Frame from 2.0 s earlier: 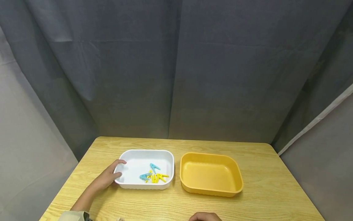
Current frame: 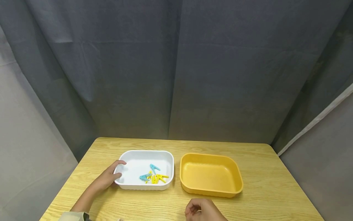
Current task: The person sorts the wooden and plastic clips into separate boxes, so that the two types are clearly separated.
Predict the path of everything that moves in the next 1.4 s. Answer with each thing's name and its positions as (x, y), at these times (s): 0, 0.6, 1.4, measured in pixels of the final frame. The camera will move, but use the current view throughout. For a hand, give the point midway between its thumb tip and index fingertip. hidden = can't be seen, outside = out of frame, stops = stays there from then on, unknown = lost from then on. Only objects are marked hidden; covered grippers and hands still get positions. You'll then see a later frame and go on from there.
light blue plastic clip: hidden (186, 209) (174, 188)
right hand: (191, 214) (185, 194) (174, 176)

